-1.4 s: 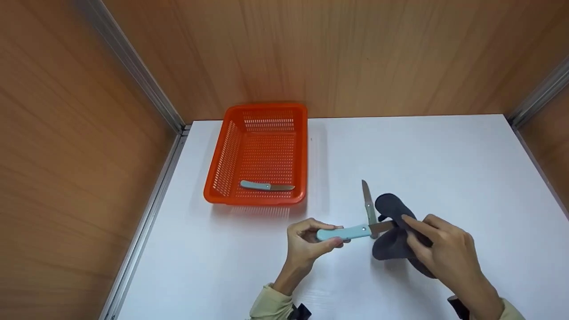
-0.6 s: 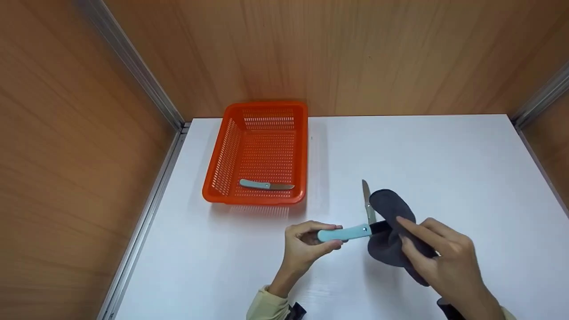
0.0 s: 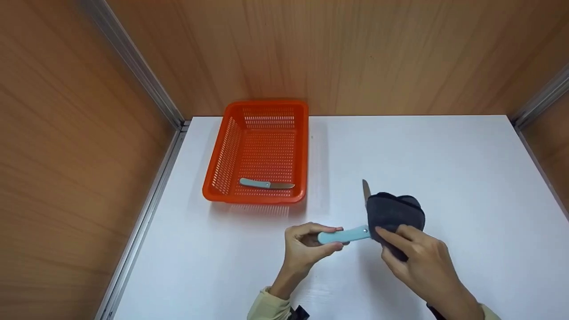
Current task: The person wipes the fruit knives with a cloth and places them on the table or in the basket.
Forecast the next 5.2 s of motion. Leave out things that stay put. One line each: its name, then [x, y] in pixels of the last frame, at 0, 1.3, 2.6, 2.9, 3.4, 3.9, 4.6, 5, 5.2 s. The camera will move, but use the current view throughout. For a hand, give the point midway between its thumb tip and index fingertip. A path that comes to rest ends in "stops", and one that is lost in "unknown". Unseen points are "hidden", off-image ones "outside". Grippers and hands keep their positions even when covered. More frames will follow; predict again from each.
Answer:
dark gray cloth: [396, 221] [410, 238] [392, 231] [394, 239] [407, 239] [393, 233] [390, 232] [397, 245] [399, 247]
left hand: [335, 238] [326, 238] [329, 239] [326, 237] [325, 237] [331, 236] [327, 236] [316, 231] [315, 230]
right hand: [379, 239] [416, 232] [383, 241] [393, 235] [415, 232] [391, 239] [383, 240] [399, 238] [401, 239]

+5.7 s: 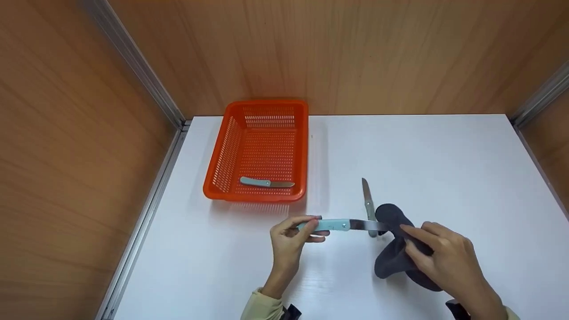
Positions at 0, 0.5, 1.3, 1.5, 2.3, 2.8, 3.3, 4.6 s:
light blue fruit knife: [342, 225] [347, 225] [353, 230] stops
dark gray cloth: [400, 245] [411, 238] [391, 224] [390, 225] [395, 238] [388, 227] stops
left hand: [314, 221] [319, 227] [330, 234] [330, 234] [325, 233] [328, 231] stops
right hand: [404, 236] [419, 229] [370, 238] [374, 236] [397, 228] [378, 234] [377, 237] [374, 238]

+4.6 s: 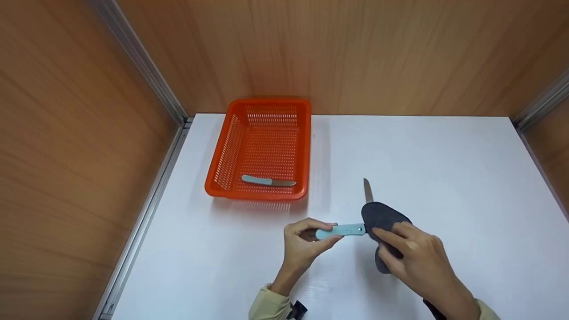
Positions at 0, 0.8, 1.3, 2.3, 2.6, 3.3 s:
light blue fruit knife: [356, 229] [349, 231] [348, 230] [353, 235] [351, 234] [336, 209]
dark gray cloth: [386, 228] [386, 237] [396, 244] [386, 232] [387, 241] [409, 248]
left hand: [332, 233] [323, 234] [322, 234] [328, 238] [325, 235] [306, 212]
right hand: [375, 238] [383, 239] [398, 235] [373, 241] [381, 239] [410, 233]

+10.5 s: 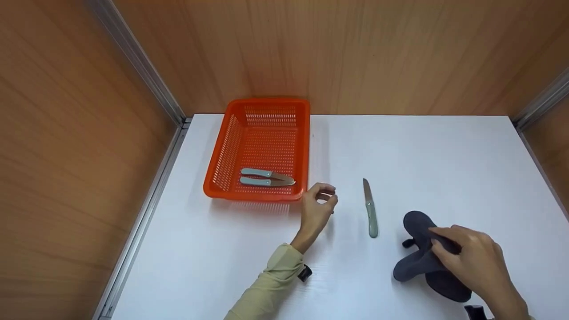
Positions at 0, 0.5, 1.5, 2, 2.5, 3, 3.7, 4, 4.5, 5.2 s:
green fruit knife: [370, 207] [370, 207] [370, 207] [372, 207] [371, 206] [366, 206] [354, 198] [356, 198] [358, 200] [361, 216]
left hand: [332, 194] [345, 205] [368, 219] [372, 216] [361, 219] [355, 216] [343, 201] [342, 201] [341, 206] [339, 223]

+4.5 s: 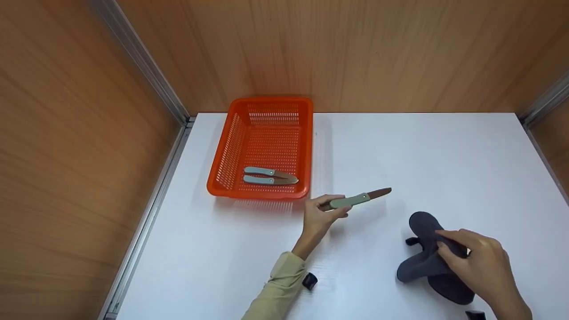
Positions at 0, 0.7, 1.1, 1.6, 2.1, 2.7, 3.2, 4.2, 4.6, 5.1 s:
green fruit knife: [361, 198] [363, 214] [367, 221] [373, 229] [372, 230] [364, 229] [366, 239] [367, 234] [369, 231] [372, 231]
dark gray cloth: [431, 256] [428, 242] [416, 238] [401, 232] [403, 228] [409, 236] [421, 232] [418, 237] [428, 234] [408, 227]
left hand: [344, 204] [342, 221] [347, 229] [351, 235] [348, 234] [342, 234] [343, 241] [344, 238] [344, 235] [350, 236]
right hand: [435, 239] [437, 229] [419, 224] [388, 229] [391, 231] [414, 225] [427, 224] [426, 228] [434, 228] [390, 237]

